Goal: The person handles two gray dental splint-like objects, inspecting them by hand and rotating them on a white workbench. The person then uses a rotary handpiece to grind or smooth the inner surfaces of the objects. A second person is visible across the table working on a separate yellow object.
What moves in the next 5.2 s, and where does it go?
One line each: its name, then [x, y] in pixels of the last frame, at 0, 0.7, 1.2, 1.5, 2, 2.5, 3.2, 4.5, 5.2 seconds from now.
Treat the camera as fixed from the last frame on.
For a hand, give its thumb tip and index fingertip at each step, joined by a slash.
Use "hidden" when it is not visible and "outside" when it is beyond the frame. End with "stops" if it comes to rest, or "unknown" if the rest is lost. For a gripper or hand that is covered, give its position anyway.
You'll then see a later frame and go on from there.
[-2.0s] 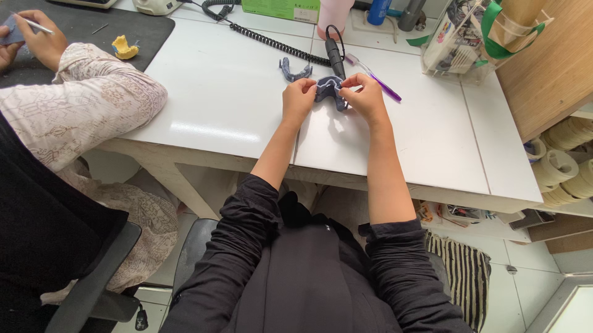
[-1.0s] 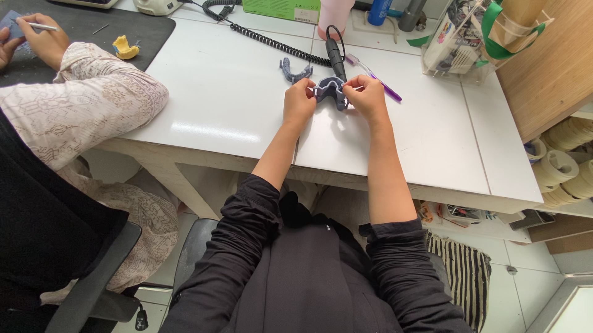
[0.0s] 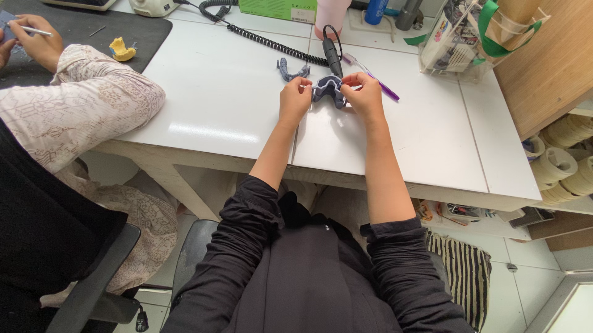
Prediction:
left hand: [309, 86]/[310, 85] [316, 85]/[312, 91] [318, 85]/[313, 90] [317, 85]/[313, 88] [315, 87]/[313, 89] [313, 90]/[310, 83] [307, 82]/[312, 77] [315, 85]/[317, 75] [316, 85]/[319, 74]
right hand: [344, 88]/[342, 82] [345, 84]/[343, 80] [344, 84]/[342, 82] [343, 83]/[343, 81] [335, 84]/[338, 92] [329, 95]/[339, 65] [324, 106]/[331, 75] [328, 87]/[331, 84] [323, 97]/[330, 85]

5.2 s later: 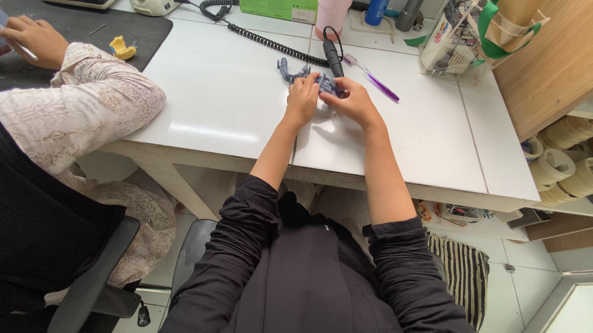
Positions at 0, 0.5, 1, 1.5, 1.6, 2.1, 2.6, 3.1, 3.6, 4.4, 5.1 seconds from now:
gray dental arch model: [327, 86] [324, 81] [327, 93] [327, 90] [329, 92] [333, 88] [341, 87] [342, 90] stops
left hand: [316, 86]/[319, 75] [329, 81]/[320, 71] [336, 88]/[320, 84] [325, 74]/[322, 87] [328, 77]/[322, 85] [340, 88]/[335, 83] [348, 100]/[339, 89] [349, 104]/[341, 92] [351, 104]/[341, 89] [350, 102]/[341, 88] [349, 101]/[335, 82]
right hand: [323, 97]/[329, 86] [323, 94]/[327, 87] [342, 73]/[330, 90] [326, 85]/[324, 88] [331, 79]/[326, 90] [351, 66]/[339, 85] [374, 62]/[350, 84] [374, 61]/[353, 85] [378, 61]/[357, 85] [378, 60]/[354, 84] [371, 63]/[354, 69]

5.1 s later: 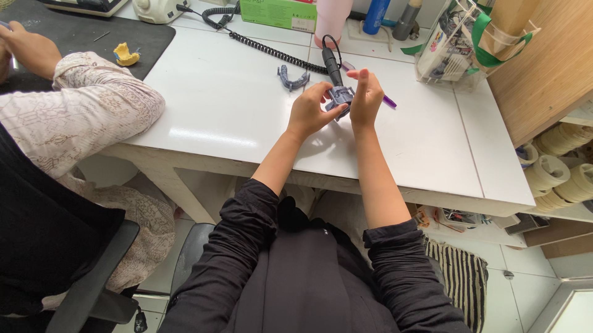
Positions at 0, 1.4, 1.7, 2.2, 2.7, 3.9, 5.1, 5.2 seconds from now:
gray dental arch model: [340, 99] [347, 102] [353, 101] [353, 99] [356, 100] [332, 82] [328, 85] [328, 85]
left hand: [345, 107]/[332, 89] [341, 121]/[344, 93] [348, 121]/[344, 85] [348, 118]/[339, 106] [352, 119]/[341, 96] [323, 77]/[322, 78] stops
right hand: [367, 71]/[350, 77] [381, 71]/[353, 83] [397, 72]/[364, 87] [398, 72]/[361, 82] [394, 71]/[371, 85] [342, 73]/[339, 69] [338, 75]/[335, 75] [339, 74]/[335, 74]

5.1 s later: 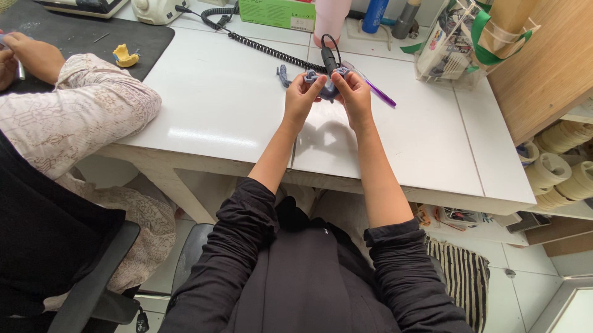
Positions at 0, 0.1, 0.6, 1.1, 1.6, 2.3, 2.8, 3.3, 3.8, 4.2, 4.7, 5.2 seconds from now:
gray dental arch model: [327, 85] [327, 85] [330, 85] [327, 83] [330, 82] [330, 82] [326, 86] [321, 94] [318, 96] [324, 94] [325, 84] [314, 79]
left hand: [322, 78]/[320, 77] [321, 77]/[318, 75] [322, 80]/[319, 78] [316, 77]/[316, 76] [311, 75]/[311, 69] [312, 78]/[313, 72] [311, 75]/[307, 76] [306, 74]/[313, 81] [296, 72]/[310, 88] [303, 73]/[317, 87] [303, 75]/[313, 88] [290, 75]/[303, 86]
right hand: [337, 74]/[334, 75] [338, 74]/[334, 74] [343, 70]/[337, 73] [357, 65]/[340, 78] [356, 67]/[339, 77] [355, 69]/[335, 95] [346, 70]/[331, 97] [338, 74]/[331, 102] [345, 70]/[329, 96] [349, 69]/[335, 97] [356, 66]/[334, 90] [319, 87]/[331, 62]

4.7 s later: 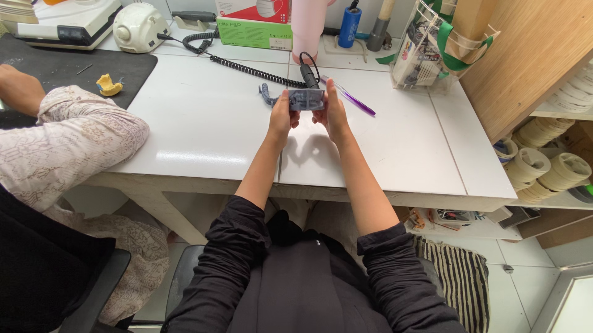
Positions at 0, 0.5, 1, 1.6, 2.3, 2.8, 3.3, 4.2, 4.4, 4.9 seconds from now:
gray dental arch model: [306, 99] [294, 95] [297, 99] [307, 90] [301, 89] [306, 90] [307, 96] stops
left hand: [284, 92]/[295, 103] [272, 92]/[286, 101] [277, 92]/[285, 99] [314, 107]/[292, 84] [303, 100]/[284, 83] [286, 92]/[298, 90] [285, 92]/[305, 94] [314, 107]/[310, 97] [318, 112]/[311, 96] [319, 115]/[310, 94]
right hand: [333, 80]/[315, 103] [300, 102]/[310, 78] [296, 110]/[304, 87] [305, 100]/[319, 81] [303, 103]/[317, 78] [300, 103]/[316, 79] [298, 108]/[310, 84] [304, 102]/[311, 82] stops

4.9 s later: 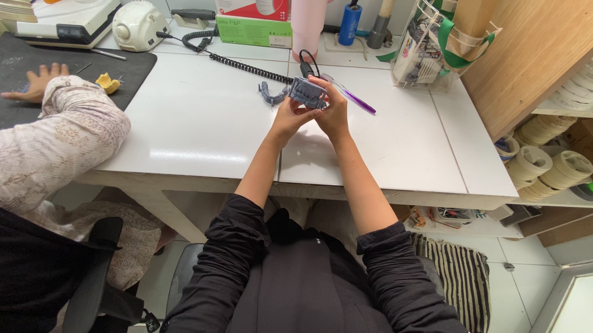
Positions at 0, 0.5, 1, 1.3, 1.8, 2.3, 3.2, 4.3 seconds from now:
gray dental arch model: [308, 93] [308, 91] [292, 80] [292, 82] [297, 81] [296, 80] [298, 87] [295, 84]
left hand: [319, 112]/[310, 91] [319, 110]/[310, 91] [304, 95]/[288, 80] [306, 98]/[289, 81] [308, 98]/[281, 73] [309, 96]/[278, 71] [282, 87]/[286, 82] [283, 88]/[284, 81]

